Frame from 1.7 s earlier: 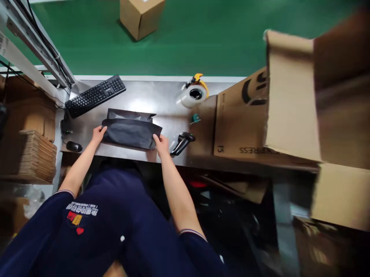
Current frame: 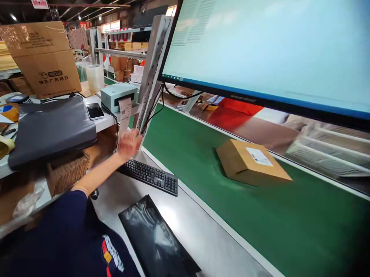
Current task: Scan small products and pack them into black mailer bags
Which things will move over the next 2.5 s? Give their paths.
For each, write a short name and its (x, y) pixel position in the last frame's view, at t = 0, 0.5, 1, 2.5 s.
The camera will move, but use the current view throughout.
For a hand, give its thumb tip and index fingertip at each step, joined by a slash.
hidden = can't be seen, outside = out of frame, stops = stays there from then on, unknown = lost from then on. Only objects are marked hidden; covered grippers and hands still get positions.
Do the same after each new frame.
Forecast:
white shipping label: (125, 109) (125, 107) (139, 111) (149, 241)
left hand: (137, 146)/(141, 141) (122, 98)/(124, 99) (151, 126)/(151, 125) (141, 244)/(153, 241)

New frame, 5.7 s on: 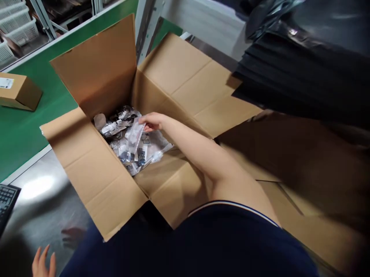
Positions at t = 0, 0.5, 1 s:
small product in clear bag: (135, 135) (132, 144) (127, 133)
right hand: (135, 123)/(139, 122) (131, 153)/(131, 145) (125, 135)/(133, 128)

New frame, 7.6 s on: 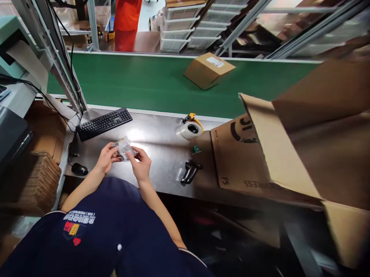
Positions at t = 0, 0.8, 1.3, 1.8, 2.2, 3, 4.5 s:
small product in clear bag: (123, 149) (124, 143) (120, 152) (121, 152) (120, 150) (121, 155) (123, 162)
left hand: (121, 146)/(117, 146) (121, 149)/(116, 136) (115, 139)/(114, 152) (120, 140)/(112, 153) (116, 139)/(110, 153) (123, 144)/(118, 145) (127, 151)/(127, 155)
right hand: (127, 152)/(129, 147) (131, 154)/(138, 146) (126, 149)/(129, 150) (129, 147)/(132, 155) (129, 152)/(129, 151) (130, 160)/(129, 159) (129, 158)/(127, 158)

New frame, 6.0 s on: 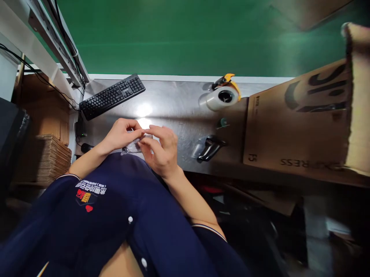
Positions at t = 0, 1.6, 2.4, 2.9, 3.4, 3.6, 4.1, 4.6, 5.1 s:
small product in clear bag: (134, 145) (137, 164) (138, 136) (137, 139) (144, 144) (149, 146) (153, 145) (147, 141) (157, 133)
left hand: (145, 131)/(140, 137) (155, 158)/(145, 157) (142, 126)/(135, 133) (139, 126)/(133, 133) (146, 142)/(151, 138) (148, 143)/(152, 140) (147, 150)/(144, 150) (150, 133)/(147, 133) (148, 128)/(144, 126)
right hand: (141, 141)/(139, 141) (154, 180)/(152, 183) (200, 153)/(204, 136) (158, 139)/(173, 132) (152, 141)/(165, 133) (154, 142)/(166, 133) (162, 136)/(152, 131) (143, 148)/(140, 135) (152, 140)/(151, 131)

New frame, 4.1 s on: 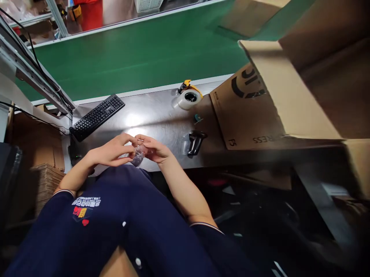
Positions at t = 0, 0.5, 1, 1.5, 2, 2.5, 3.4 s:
small product in clear bag: (137, 154) (135, 151) (143, 143) (147, 140) (142, 142) (142, 139) (147, 139)
left hand: (132, 159)/(131, 160) (132, 144)/(130, 144) (130, 140)/(127, 139) (122, 128)/(116, 128) (129, 141)/(126, 139) (128, 136)/(124, 138) (92, 130)/(93, 136)
right hand: (142, 144)/(135, 142) (130, 159)/(127, 148) (136, 150)/(134, 142) (139, 147)/(137, 140) (139, 149)/(135, 141) (137, 146)/(136, 144) (147, 136)/(150, 137)

